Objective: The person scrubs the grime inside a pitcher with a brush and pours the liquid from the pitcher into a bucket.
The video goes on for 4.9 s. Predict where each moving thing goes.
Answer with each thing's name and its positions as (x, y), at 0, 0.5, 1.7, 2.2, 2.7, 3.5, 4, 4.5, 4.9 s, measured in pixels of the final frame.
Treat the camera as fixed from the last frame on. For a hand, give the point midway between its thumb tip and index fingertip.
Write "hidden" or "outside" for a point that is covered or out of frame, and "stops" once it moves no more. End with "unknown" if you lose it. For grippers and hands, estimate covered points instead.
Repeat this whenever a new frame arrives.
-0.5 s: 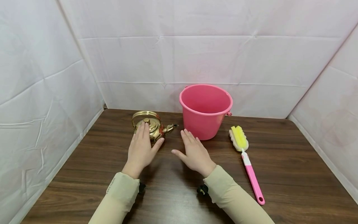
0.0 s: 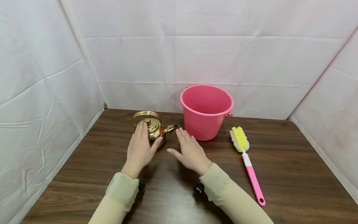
left hand: (156, 129) (154, 129) (150, 127) (147, 127) (144, 127) (140, 123) (141, 121) stops

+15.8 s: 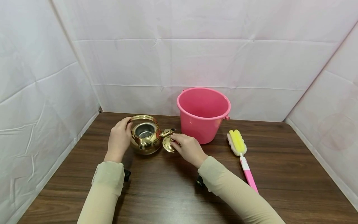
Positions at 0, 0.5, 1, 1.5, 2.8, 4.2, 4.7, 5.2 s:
round gold teapot lid with knob: (170, 144) (172, 144) (174, 145) (176, 146) (181, 147) (188, 147) (191, 148) (194, 149)
right hand: (172, 139) (174, 140) (176, 140) (178, 141) (183, 142) (189, 142) (191, 142) (194, 143)

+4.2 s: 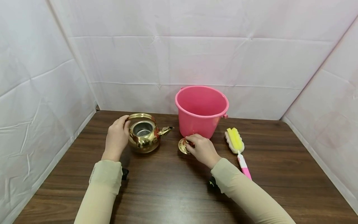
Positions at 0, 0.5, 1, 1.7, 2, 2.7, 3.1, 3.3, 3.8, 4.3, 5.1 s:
round gold teapot lid with knob: (186, 146) (189, 146) (192, 147) (196, 148) (198, 150) (201, 151) stops
right hand: (187, 140) (190, 141) (192, 141) (197, 144) (198, 145) (201, 147) (201, 147) (202, 147) (201, 147) (196, 143) (190, 143)

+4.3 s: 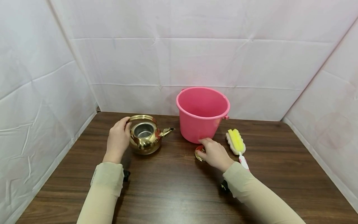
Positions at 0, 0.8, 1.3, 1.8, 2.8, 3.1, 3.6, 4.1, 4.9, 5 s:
right hand: (198, 145) (191, 145) (185, 144) (180, 145) (170, 146) (168, 146) (163, 146) (159, 145) (156, 144) (156, 144)

